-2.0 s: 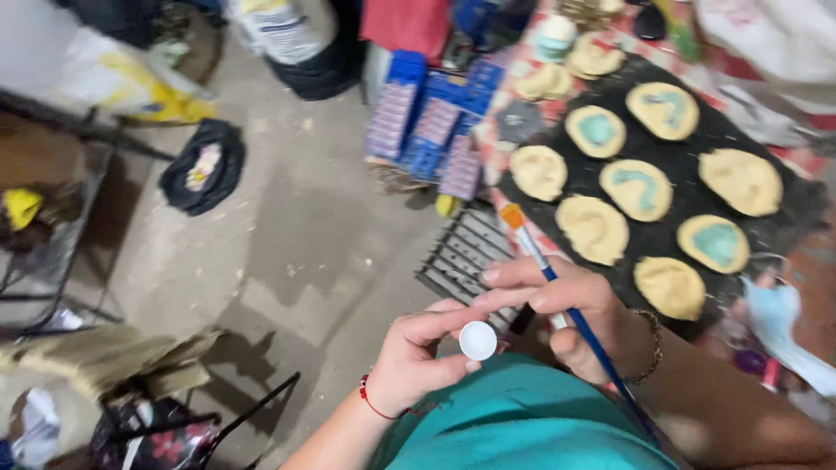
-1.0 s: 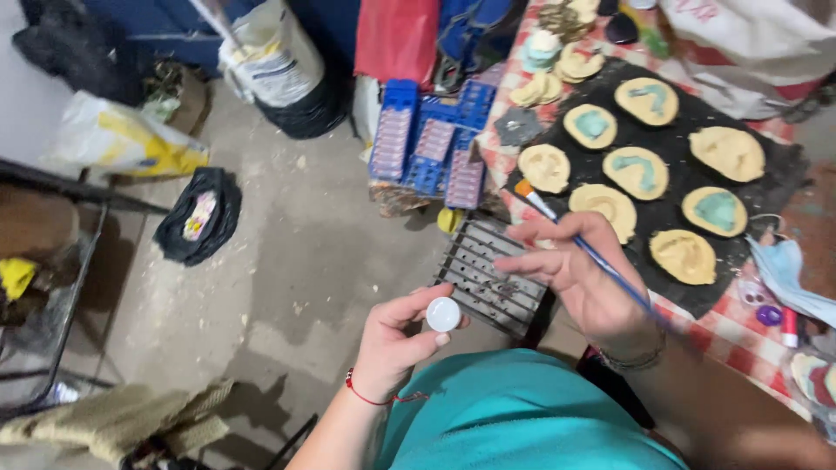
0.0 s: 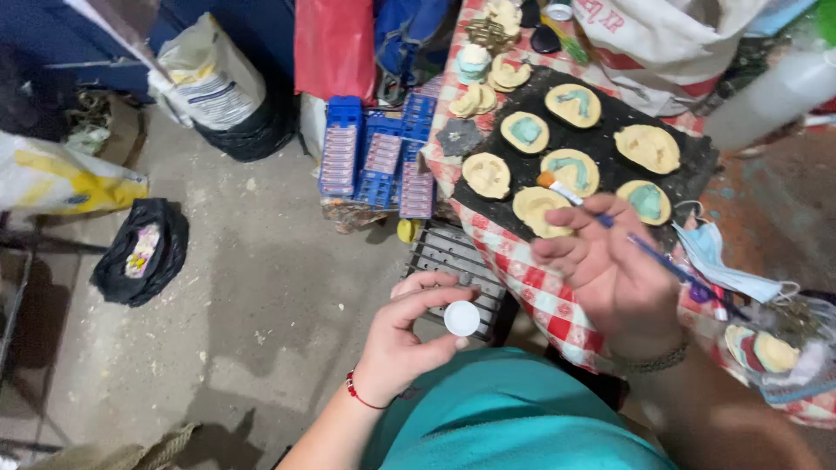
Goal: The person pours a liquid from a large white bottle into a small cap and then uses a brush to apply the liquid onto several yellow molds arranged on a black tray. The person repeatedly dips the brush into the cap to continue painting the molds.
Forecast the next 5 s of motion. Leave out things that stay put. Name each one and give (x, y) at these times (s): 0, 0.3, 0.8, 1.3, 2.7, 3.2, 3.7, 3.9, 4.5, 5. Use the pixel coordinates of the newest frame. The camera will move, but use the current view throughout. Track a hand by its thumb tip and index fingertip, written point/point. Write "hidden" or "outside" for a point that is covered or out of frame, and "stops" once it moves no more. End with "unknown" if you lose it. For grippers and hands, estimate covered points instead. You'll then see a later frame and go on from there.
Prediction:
small white bottle cap: (461, 319) (503, 297) (615, 273) (611, 280) (619, 289) (617, 292) (617, 293) (618, 291) (623, 275) (622, 252)
blue paintbrush with orange bristles: (643, 245) (793, 212) (700, 181) (689, 184) (675, 183) (696, 187) (718, 193) (712, 237) (747, 229) (754, 276)
left hand: (470, 340)/(468, 296) (508, 318)/(506, 280) (616, 293)/(619, 261) (613, 297)/(617, 267) (621, 306)/(625, 275) (618, 308)/(622, 277) (619, 311)/(622, 280) (618, 309)/(622, 278) (623, 292)/(629, 260) (628, 270)/(623, 239)
right hand: (622, 222)/(595, 204) (749, 195)/(738, 193) (675, 187)/(676, 195) (669, 183)/(671, 199) (647, 182)/(647, 190) (671, 185)/(667, 198) (698, 189)/(688, 192) (688, 213)/(684, 228) (721, 214)/(710, 217) (700, 257)/(680, 255)

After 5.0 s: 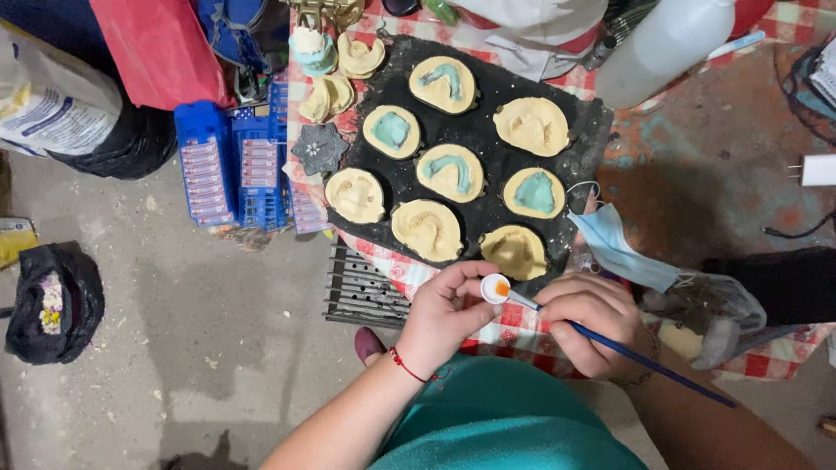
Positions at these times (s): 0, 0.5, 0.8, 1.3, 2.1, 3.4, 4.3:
small white bottle cap: (495, 289) (475, 286) (480, 290) (482, 295) (478, 304) stops
blue paintbrush with orange bristles: (611, 343) (609, 191) (605, 191) (599, 167) (611, 129) (545, 120) (577, 147)
left hand: (502, 311)/(496, 271) (486, 306)/(477, 269) (489, 310)/(481, 276) (489, 316)/(482, 281) (487, 324)/(479, 288) (482, 331)/(474, 295) (484, 332)/(478, 294)
right hand: (554, 323)/(537, 314) (590, 179)/(579, 188) (581, 181)/(578, 204) (576, 161)/(568, 175) (580, 129)/(576, 144) (528, 128)/(550, 141) (556, 154)/(557, 157)

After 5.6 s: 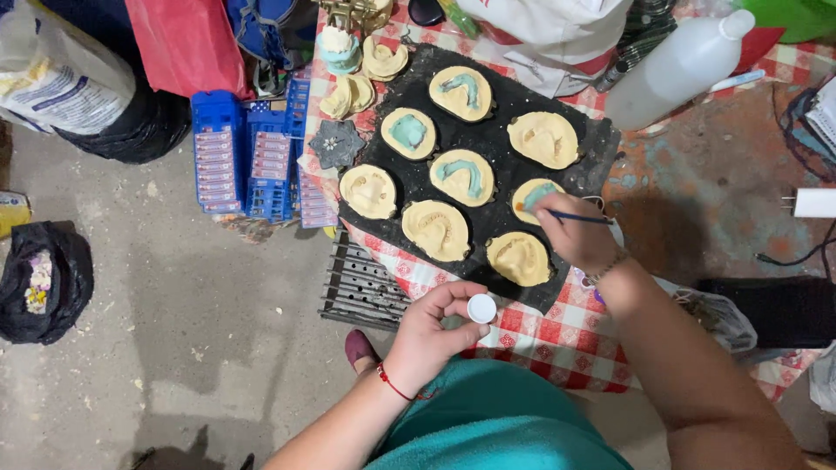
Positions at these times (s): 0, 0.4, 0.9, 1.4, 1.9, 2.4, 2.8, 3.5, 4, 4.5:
small white bottle cap: (481, 308) (490, 310) (482, 309) (471, 297) (436, 299) (427, 296) (423, 300) stops
blue paintbrush with orange bristles: (567, 215) (591, 218) (612, 206) (596, 244) (508, 343) (477, 315) (460, 203) (485, 199) (481, 249) (478, 254)
left hand: (487, 331)/(482, 293) (496, 331)/(491, 295) (490, 329)/(485, 294) (477, 318)/(472, 280) (447, 314)/(437, 280) (435, 314)/(426, 282) (431, 318)/(422, 287) (436, 322)/(428, 291) stops
right hand: (538, 209)/(532, 210) (570, 213)/(564, 217) (589, 200)/(582, 208) (577, 232)/(573, 235) (467, 331)/(445, 322) (439, 308)/(428, 309) (435, 209)/(437, 223) (456, 207)/(453, 220) (444, 237)/(446, 242) (446, 251)/(448, 255)

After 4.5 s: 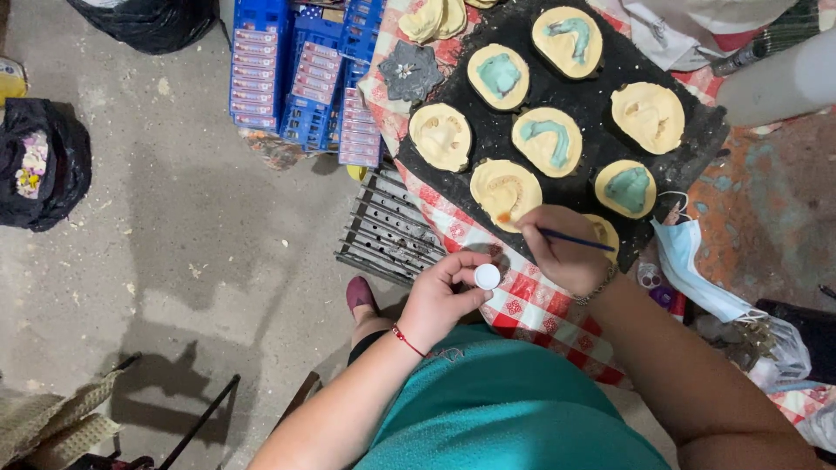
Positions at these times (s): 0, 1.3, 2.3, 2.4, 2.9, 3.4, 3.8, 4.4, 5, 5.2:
small white bottle cap: (486, 275) (490, 278) (485, 256) (487, 254) (494, 253) (483, 261) (486, 266) (485, 268) stops
blue paintbrush with orange bristles: (558, 234) (568, 166) (626, 246) (598, 285) (583, 273) (532, 136) (529, 130) (522, 115) (516, 146) (548, 139)
left hand: (491, 298)/(490, 263) (496, 300)/(494, 265) (493, 276)/(487, 240) (496, 273)/(488, 236) (498, 270)/(491, 235) (489, 282)/(483, 247) (492, 286)/(488, 251) (492, 289)/(487, 255) stops
right hand: (523, 223)/(520, 227) (546, 169)/(546, 182) (565, 230)/(549, 224) (544, 267)/(531, 265) (531, 260)/(523, 264) (507, 147)/(513, 148) (501, 144)/(505, 151) (501, 136)/(501, 144) (486, 158)/(489, 172) (513, 143)/(510, 153)

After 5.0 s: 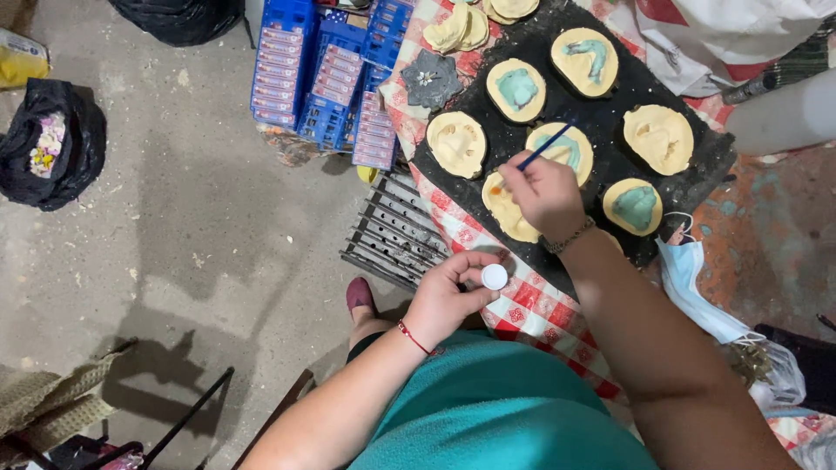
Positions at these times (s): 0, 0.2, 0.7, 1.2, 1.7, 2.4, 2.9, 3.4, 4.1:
small white bottle cap: (494, 277) (495, 277) (496, 279) (494, 277) (494, 278) (480, 254) (480, 259) (489, 275) (491, 279)
blue paintbrush with orange bristles: (532, 157) (563, 152) (572, 146) (528, 145) (577, 138) (603, 266) (582, 217) (539, 191) (564, 203)
left hand: (498, 298)/(497, 262) (500, 298)/(499, 262) (499, 299)/(497, 263) (499, 298)/(498, 264) (498, 299)/(497, 265) (490, 273)/(483, 238) (489, 280)/(482, 246) (495, 295)/(492, 262) (497, 298)/(494, 263)
right hand: (501, 167)/(504, 180) (529, 154)/(525, 163) (536, 150)/(534, 157) (506, 158)/(506, 165) (543, 143)/(539, 151) (545, 255)/(535, 250) (532, 208)/(524, 218) (503, 184)/(505, 199) (527, 194)/(531, 210)

